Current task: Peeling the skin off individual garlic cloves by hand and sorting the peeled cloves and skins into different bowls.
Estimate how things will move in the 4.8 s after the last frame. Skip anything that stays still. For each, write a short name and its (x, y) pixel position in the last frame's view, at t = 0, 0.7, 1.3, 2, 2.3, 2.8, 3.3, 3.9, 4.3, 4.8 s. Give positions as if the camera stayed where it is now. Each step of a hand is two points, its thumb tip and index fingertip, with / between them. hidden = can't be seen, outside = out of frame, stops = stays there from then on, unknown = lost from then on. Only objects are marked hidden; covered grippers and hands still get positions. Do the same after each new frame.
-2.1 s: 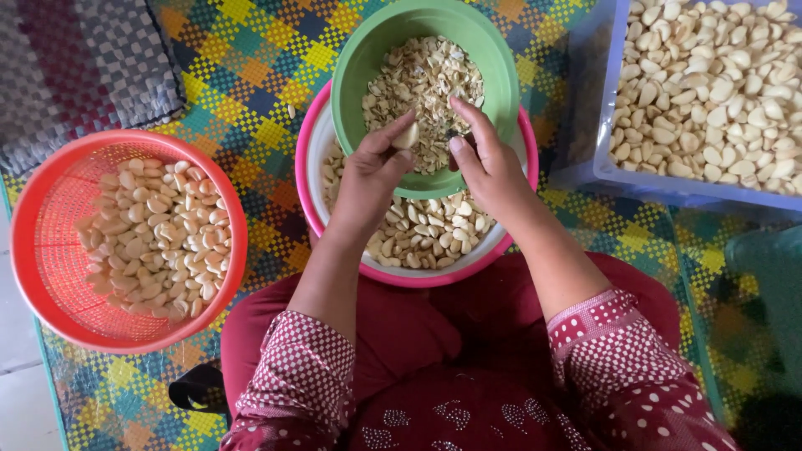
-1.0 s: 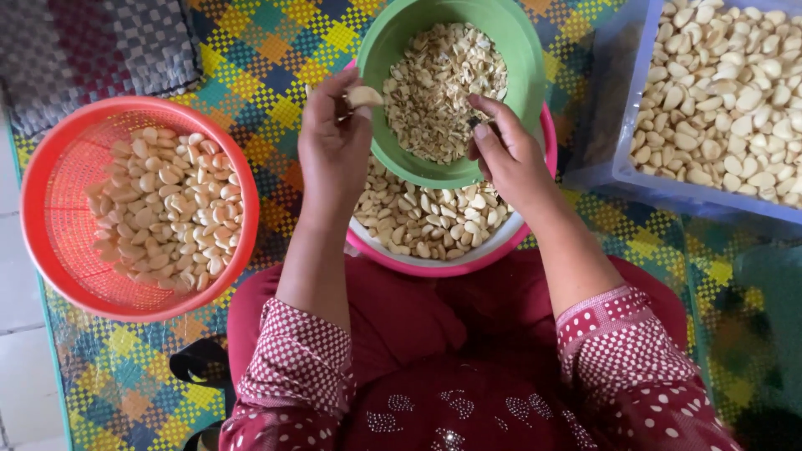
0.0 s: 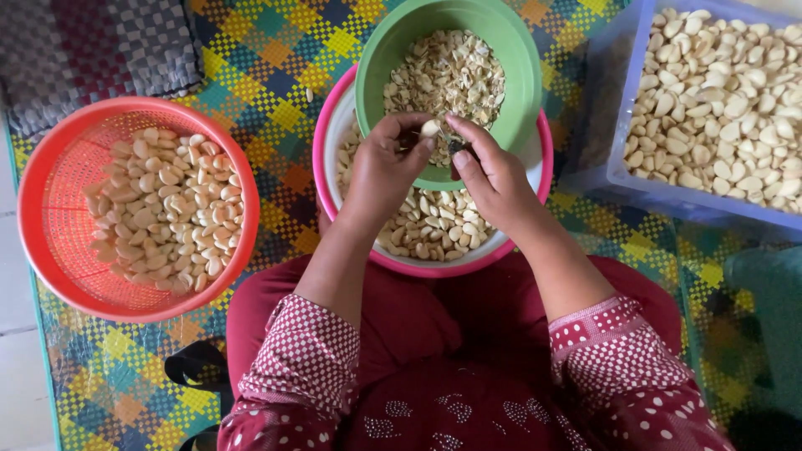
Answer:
small black-handled knife: (456, 147) (465, 145) (468, 128) (486, 136) (493, 133) (493, 135) (469, 127) (471, 140) stops
garlic clove: (430, 128) (447, 147) (184, 130) hidden hidden hidden hidden hidden hidden hidden
left hand: (431, 144)/(427, 118) (447, 158)/(447, 134) (199, 147)/(178, 111) (387, 191)/(391, 202) (383, 192)/(385, 194) (393, 214)/(397, 200) (430, 142)/(424, 114) (433, 136)/(428, 105) (435, 139)/(434, 114) (438, 144)/(436, 112)
right hand: (458, 158)/(448, 124) (465, 149)/(454, 127) (471, 147)/(462, 106) (463, 146)/(471, 125) (471, 145)/(478, 122) (475, 145)/(479, 121) (479, 133)/(465, 117) (481, 148)/(468, 124) stops

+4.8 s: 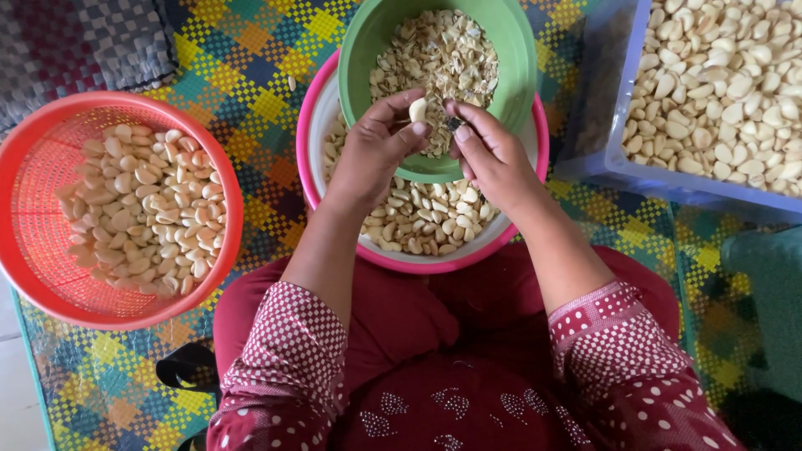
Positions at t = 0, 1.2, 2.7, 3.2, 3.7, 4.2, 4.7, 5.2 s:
small black-handled knife: (454, 124) (447, 126) (449, 131) (444, 142) stops
garlic clove: (419, 109) (431, 120) (415, 109) (418, 111) stops
left hand: (421, 126)/(418, 92) (431, 135)/(428, 110) (410, 120)/(415, 90) (415, 125)/(419, 88) (416, 126)/(421, 91) (420, 130)/(418, 88) (418, 123)/(415, 90) (419, 124)/(420, 103)
right hand: (465, 132)/(452, 107) (452, 130)/(441, 110) (455, 144)/(443, 101) (451, 156)/(437, 114) (451, 151)/(437, 115) stops

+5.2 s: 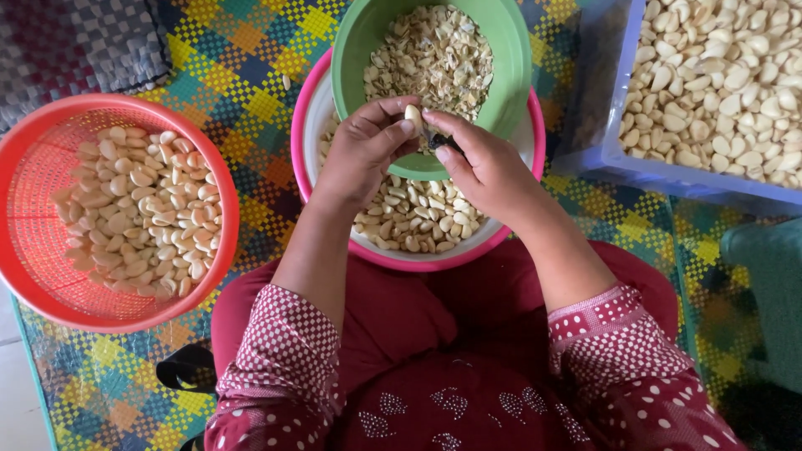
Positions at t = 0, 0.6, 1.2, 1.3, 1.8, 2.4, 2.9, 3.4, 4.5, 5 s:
small black-handled knife: (437, 142) (438, 145) (475, 116) (475, 113) (435, 134) stops
garlic clove: (412, 118) (411, 132) (400, 129) (403, 119) (415, 110) (420, 110) (412, 109) stops
left hand: (414, 125)/(415, 103) (408, 131)/(416, 113) (394, 131)/(406, 105) (399, 126)/(403, 100) (410, 119)/(409, 102) (420, 122)/(413, 104) (408, 119)/(402, 102) (399, 116)/(403, 104) stops
right hand: (442, 152)/(427, 119) (444, 154)/(427, 128) (474, 125)/(468, 81) (479, 121)/(471, 86) (443, 144)/(436, 111) (439, 145)/(433, 106) stops

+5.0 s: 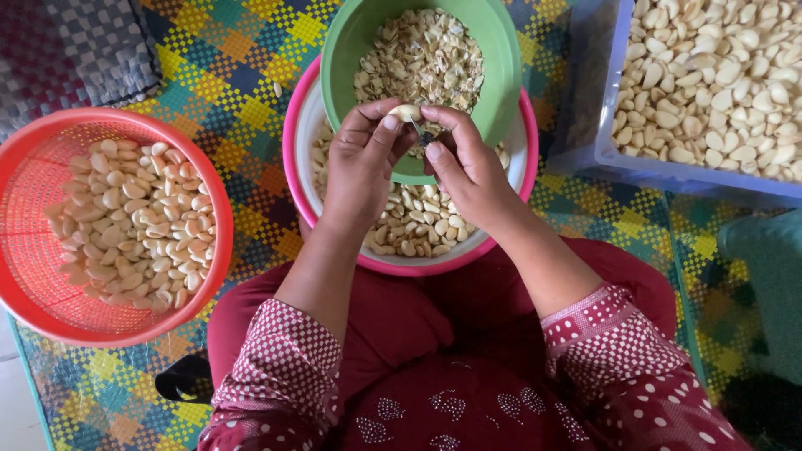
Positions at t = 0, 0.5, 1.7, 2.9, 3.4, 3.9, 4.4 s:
small black-handled knife: (427, 138) (422, 134) (462, 117) (598, 200) (591, 200) (583, 193) (581, 192)
garlic clove: (405, 113) (404, 115) (116, 191) hidden hidden hidden hidden
left hand: (392, 118)/(396, 103) (387, 116)/(396, 103) (112, 207)/(106, 183) (373, 170)/(359, 170) (393, 174)/(383, 179) (371, 209)/(388, 206) (398, 176)/(385, 167)
right hand: (432, 143)/(421, 106) (426, 143)/(417, 111) (448, 125)/(459, 126) (568, 206)/(562, 165) (563, 205)/(557, 166) (554, 199)/(549, 163) (554, 200)/(548, 162)

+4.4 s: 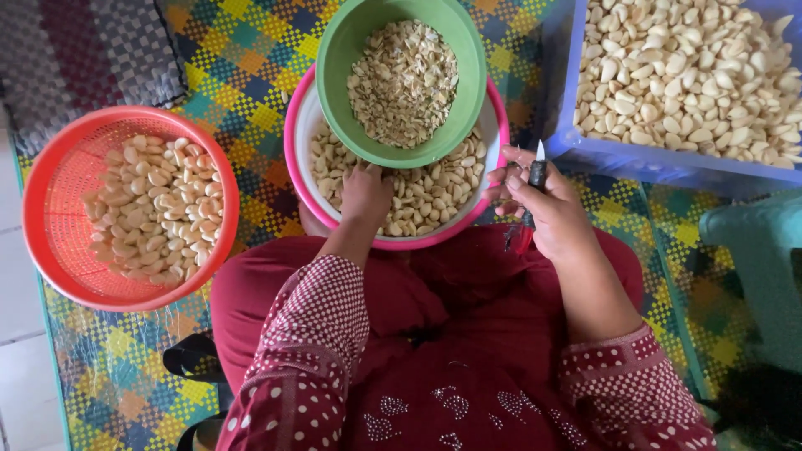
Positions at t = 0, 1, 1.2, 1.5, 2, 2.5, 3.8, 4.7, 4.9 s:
small black-handled knife: (538, 174) (534, 175) (534, 174) (517, 163) (444, 142) (416, 131) (413, 133) (414, 134) (406, 136)
garlic clove: hidden hidden hidden (404, 146) (393, 112) (399, 118) stops
left hand: (391, 181)/(380, 174) (379, 187)/(378, 185) (372, 191)/(373, 180) (402, 155)/(404, 141) (390, 118)/(392, 102) (396, 126)/(399, 116) (400, 132)/(402, 126) (390, 128)/(392, 114) (391, 128)/(393, 116)
right hand: (513, 181)/(508, 151) (508, 181)/(503, 152) (508, 180)/(504, 152) (491, 171)/(490, 144) (438, 120)/(431, 117) (419, 135)/(409, 104) (417, 136)/(405, 115) (414, 140)/(402, 112) (410, 143)/(398, 113)

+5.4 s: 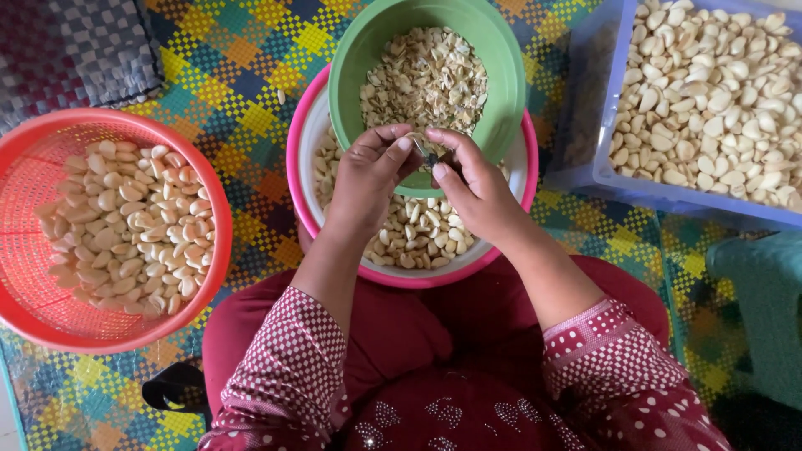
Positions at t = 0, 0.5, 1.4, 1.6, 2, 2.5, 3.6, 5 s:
garlic clove: (415, 138) (414, 139) (415, 148) (415, 149) (420, 156) (416, 154) (420, 144) (413, 136)
left hand: (405, 141)/(408, 130) (418, 146)/(418, 129) (404, 141)/(419, 139) (406, 142)/(418, 139) (413, 151)/(422, 147) (405, 150)/(415, 143) (405, 142)/(416, 132) (407, 151)/(410, 121)
right hand: (437, 163)/(425, 129) (444, 168)/(430, 141) (439, 172)/(423, 138) (438, 174)/(422, 137) (442, 176)/(427, 143) (442, 171)/(427, 138) (446, 161)/(432, 144) (443, 157)/(434, 123)

